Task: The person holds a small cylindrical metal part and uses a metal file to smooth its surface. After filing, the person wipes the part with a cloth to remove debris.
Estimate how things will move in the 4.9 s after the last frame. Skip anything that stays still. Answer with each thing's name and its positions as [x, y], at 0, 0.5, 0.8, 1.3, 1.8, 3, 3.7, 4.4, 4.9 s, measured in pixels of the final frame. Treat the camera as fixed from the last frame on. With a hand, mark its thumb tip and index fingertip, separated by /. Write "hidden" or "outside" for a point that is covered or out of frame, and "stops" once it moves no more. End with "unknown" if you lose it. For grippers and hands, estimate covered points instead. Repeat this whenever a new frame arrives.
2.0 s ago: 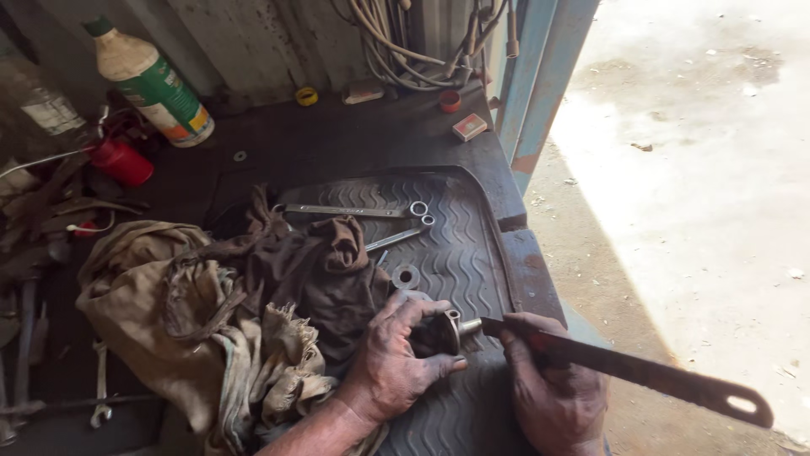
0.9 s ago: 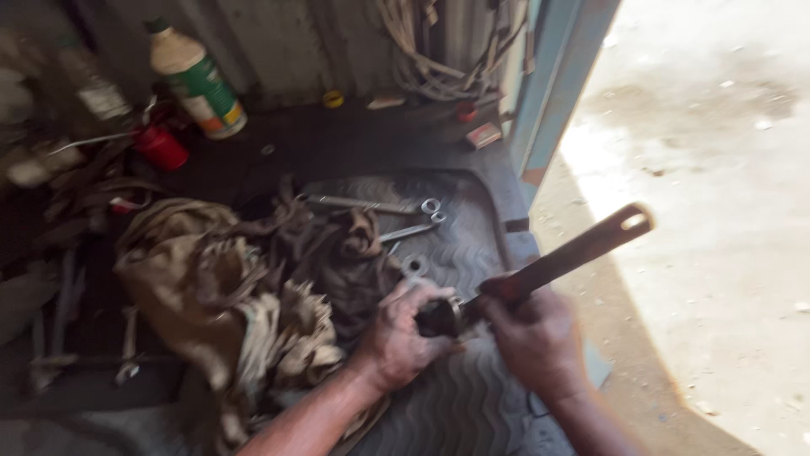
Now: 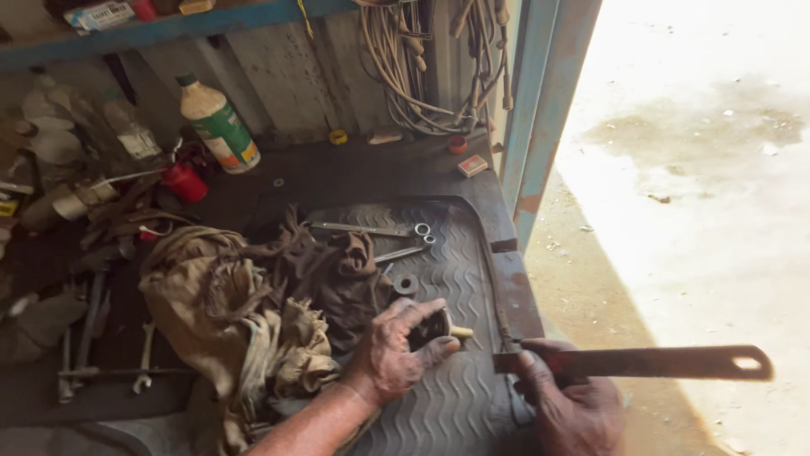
small cylindrical metal part with stem: [439, 331] [443, 344] [445, 344] [447, 344] [448, 344] [449, 343] [448, 344] [447, 344] [447, 336]
flat dark metal file blade: [633, 362] [600, 362] [589, 363] [594, 325] [577, 296] [595, 317] [584, 308] [568, 288] [607, 329]
left hand: [457, 347]/[442, 300] [458, 370]/[451, 312] [457, 372]/[454, 313] [457, 374]/[456, 314] [459, 373]/[457, 314] [459, 374]/[454, 315] [459, 374]/[456, 314] [459, 373]/[454, 313] [457, 354]/[456, 310]
right hand: [526, 355]/[522, 343] [502, 352]/[506, 333] [486, 346]/[489, 331] [493, 342]/[494, 328] [490, 324]/[490, 324] [502, 340]/[504, 333] [496, 330]/[500, 322] [493, 324]/[496, 319] [505, 338]/[510, 319]

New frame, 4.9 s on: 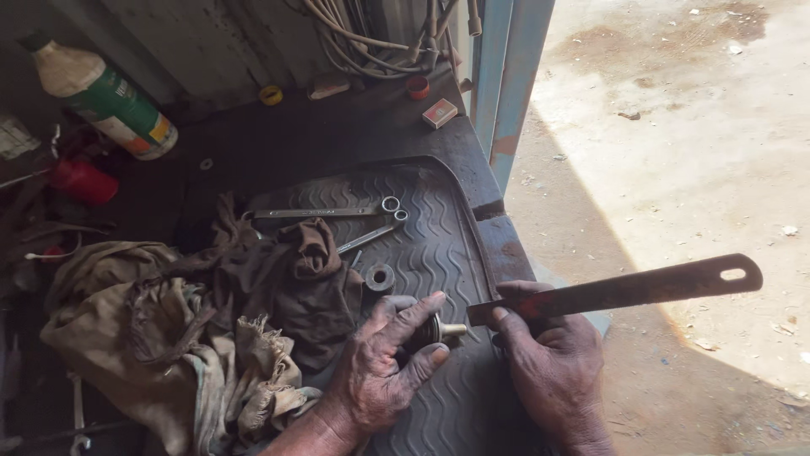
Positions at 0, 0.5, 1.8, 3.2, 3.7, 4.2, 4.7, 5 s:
small cylindrical metal part with stem: [433, 331] [425, 318] [434, 337] [424, 326] [423, 327] [421, 328] [419, 328] [417, 320]
flat dark metal file blade: [615, 293] [601, 312] [558, 259] [625, 316] [598, 312] [587, 294] [586, 292] [578, 316]
left hand: [448, 353]/[439, 295] [439, 343]/[431, 272] [441, 369]/[445, 304] [443, 357]/[425, 292] [444, 358]/[426, 295] [443, 360]/[426, 296] [444, 361]/[423, 295] [441, 344]/[419, 289]
right hand: [499, 315]/[501, 292] [491, 317]/[495, 299] [473, 308]/[475, 296] [507, 322]/[506, 302] [487, 320]/[488, 296] [480, 315]/[482, 307] [477, 316]/[473, 301] [471, 321]/[470, 305]

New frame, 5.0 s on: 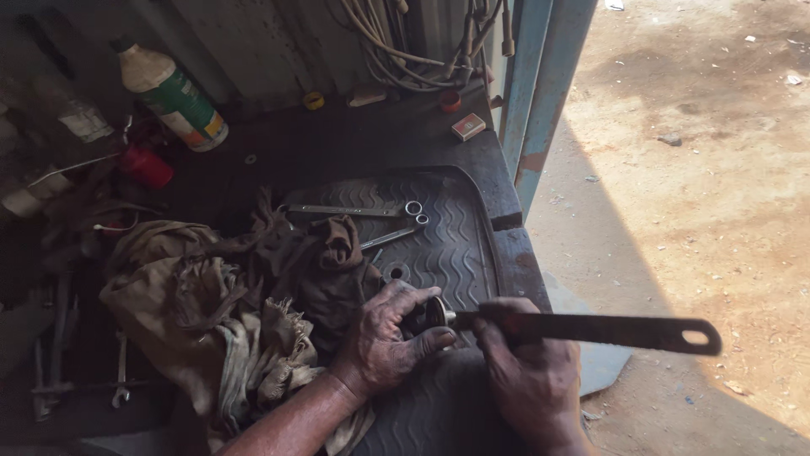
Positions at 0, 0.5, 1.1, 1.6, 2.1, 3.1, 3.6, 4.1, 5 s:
small cylindrical metal part with stem: [433, 317] [430, 313] [437, 313] [531, 347] [533, 351] [517, 334] [519, 324] [528, 322] [512, 335]
flat dark metal file blade: [589, 328] [580, 346] [596, 292] [589, 344] [549, 373] [542, 348] [540, 350] [545, 344] [535, 303]
left hand: [453, 341]/[437, 289] [455, 338]/[439, 285] [452, 337]/[438, 280] [548, 378]/[532, 314] [552, 385]/[536, 319] [542, 353]/[518, 314] [535, 335]/[522, 301] [549, 315]/[529, 292] [501, 372]/[521, 308]
right hand: [483, 323]/[484, 308] [476, 322]/[479, 306] [509, 337]/[515, 311] [585, 414]/[621, 350] outside/[573, 387] [549, 423]/[562, 334] [541, 434]/[557, 342] [537, 428]/[557, 338] [525, 370]/[551, 298]

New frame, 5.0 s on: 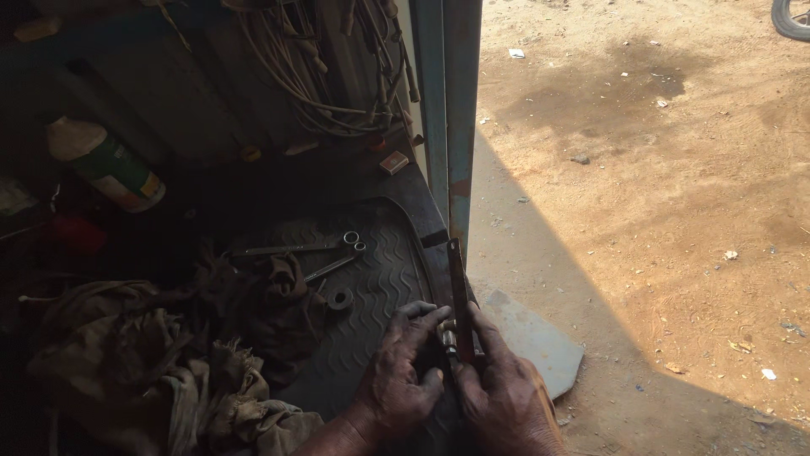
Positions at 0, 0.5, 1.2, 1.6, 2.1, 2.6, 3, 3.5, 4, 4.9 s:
small cylindrical metal part with stem: [443, 334] [437, 333] [431, 322] [430, 322] [431, 317] [432, 319] [432, 314] [432, 313] [438, 313] [436, 308]
flat dark metal file blade: [461, 304] [481, 319] [457, 344] [457, 344] [454, 342] [460, 347] [459, 339] [459, 347] [480, 364] [450, 333]
left hand: [438, 370]/[446, 309] [451, 351]/[442, 327] [437, 333]/[433, 313] [436, 329]/[435, 315] [436, 323]/[434, 310] [438, 323]/[438, 308] [437, 318]/[436, 308] [430, 305]/[435, 305] [440, 295]/[441, 291] [439, 318]/[433, 289]
right hand: [460, 365]/[474, 298] [483, 388]/[496, 315] [481, 423]/[471, 330] [468, 427]/[470, 340] [455, 411]/[451, 340] [473, 407]/[465, 333] [489, 414]/[479, 351] [486, 416]/[473, 352] [493, 416]/[493, 356] [461, 392]/[467, 328]

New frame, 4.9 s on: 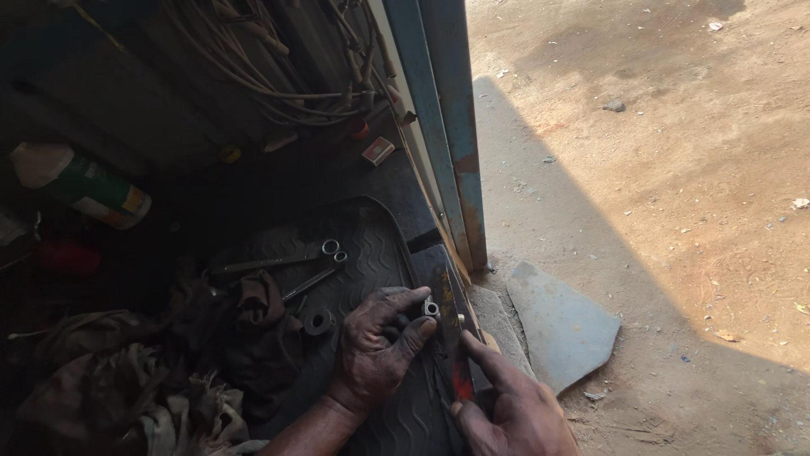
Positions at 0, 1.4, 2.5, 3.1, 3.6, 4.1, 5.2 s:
small cylindrical metal part with stem: [430, 314] [431, 299] [435, 301] [437, 307] [436, 312] [435, 313] [341, 410]
flat dark metal file blade: [453, 336] [456, 291] [472, 314] [464, 308] [477, 304] [478, 291] [405, 337]
left hand: [433, 327]/[427, 292] [441, 304]/[433, 281] [444, 305]/[433, 284] [444, 312]/[433, 285] [446, 317]/[432, 289] [447, 324]/[433, 290] [370, 427]/[326, 380]
right hand: [467, 402]/[472, 329] [466, 371]/[476, 295] [490, 391]/[486, 311] [487, 402]/[485, 322] [503, 385]/[496, 312] [496, 367]/[490, 299] [448, 417]/[420, 327]

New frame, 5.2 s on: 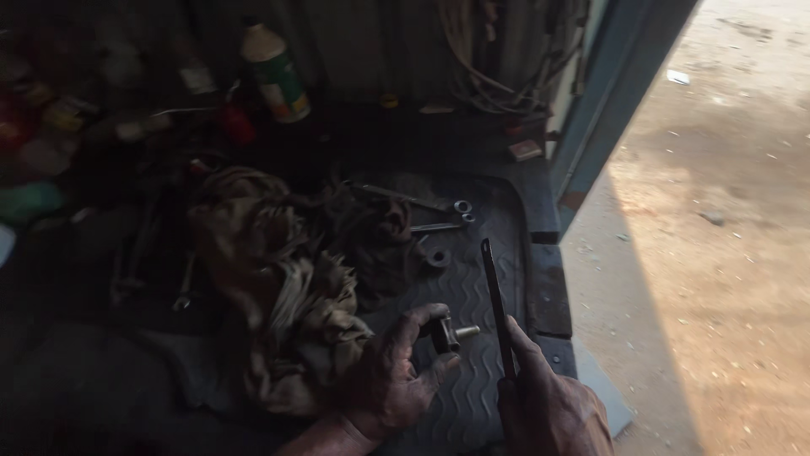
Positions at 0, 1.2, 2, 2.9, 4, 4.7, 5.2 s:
small cylindrical metal part with stem: [447, 334] [434, 367] [423, 367] [416, 365] [374, 316] [375, 319] [357, 303]
flat dark metal file blade: [499, 310] [471, 346] [447, 370] [438, 362] [392, 311] [386, 308] [404, 280]
left hand: [461, 359]/[447, 306] [450, 393]/[429, 341] [433, 392]/[412, 344] [427, 389]/[414, 345] [380, 335]/[366, 302] [387, 337]/[368, 305] [369, 316]/[353, 285]
right hand: [510, 389]/[515, 309] [531, 410]/[489, 365] [513, 422]/[467, 382] [502, 416]/[451, 370] [429, 351]/[390, 296] [431, 339]/[397, 298] [458, 307]/[426, 271]

